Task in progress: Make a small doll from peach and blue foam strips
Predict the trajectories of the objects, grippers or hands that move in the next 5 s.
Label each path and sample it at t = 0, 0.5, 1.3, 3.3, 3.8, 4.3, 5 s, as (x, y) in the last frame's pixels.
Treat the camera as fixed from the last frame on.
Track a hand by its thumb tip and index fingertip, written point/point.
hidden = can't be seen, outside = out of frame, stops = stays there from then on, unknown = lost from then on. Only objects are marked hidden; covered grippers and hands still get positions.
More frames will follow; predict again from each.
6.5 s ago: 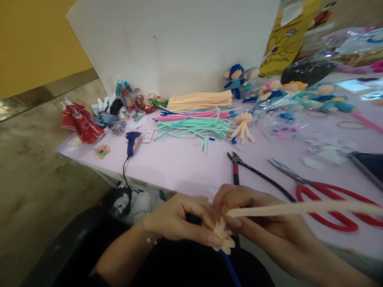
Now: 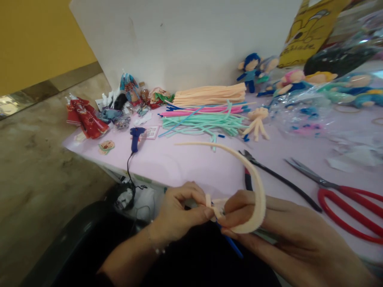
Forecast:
partly made doll of peach strips with a blue strip: (215, 210) (209, 201) (215, 212) (181, 188) (187, 190) (194, 196) (209, 209)
left hand: (221, 209)/(207, 214) (216, 206)/(203, 211) (220, 215)/(209, 215) (181, 197)/(177, 193) (190, 199)/(183, 196) (199, 207)/(197, 206) (216, 223)/(210, 221)
right hand: (221, 218)/(219, 231) (219, 217)/(217, 215) (210, 209)/(216, 217) unknown

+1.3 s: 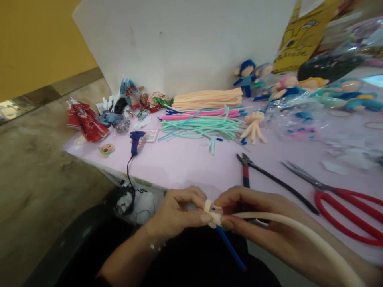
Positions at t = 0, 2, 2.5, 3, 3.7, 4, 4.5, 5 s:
partly made doll of peach strips with a blue strip: (214, 214) (180, 191) (186, 193) (193, 199) (208, 212) (240, 255) (223, 245) (213, 224)
left hand: (218, 217)/(208, 218) (180, 200)/(177, 196) (189, 202)/(183, 199) (198, 210)/(196, 209) (215, 226)/(209, 224) (247, 273)/(228, 265) (221, 254)/(210, 243) (212, 217)/(209, 215)

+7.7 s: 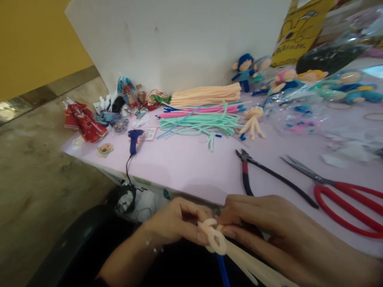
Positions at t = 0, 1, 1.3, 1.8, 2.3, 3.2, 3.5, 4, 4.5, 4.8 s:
partly made doll of peach strips with a blue strip: (215, 238) (220, 247) (219, 243) (224, 242) (224, 240) (221, 228) (219, 226) (218, 224) (215, 210) (212, 202)
left hand: (216, 247)/(205, 234) (224, 275)/(206, 251) (220, 262)/(204, 244) (230, 241)/(215, 243) (241, 242)/(218, 244) (234, 236)/(224, 242) (235, 240)/(217, 230) (228, 229)/(211, 223) (212, 200)/(208, 200) (201, 199)/(199, 204)
right hand: (217, 215)/(223, 235) (224, 211)/(234, 231) (230, 213)/(221, 223) (228, 209)/(225, 221) (229, 210)/(220, 221) (225, 229)/(215, 237) (222, 223)/(220, 242) (222, 211)/(217, 235) (212, 203)/(227, 227) (221, 197)/(219, 214)

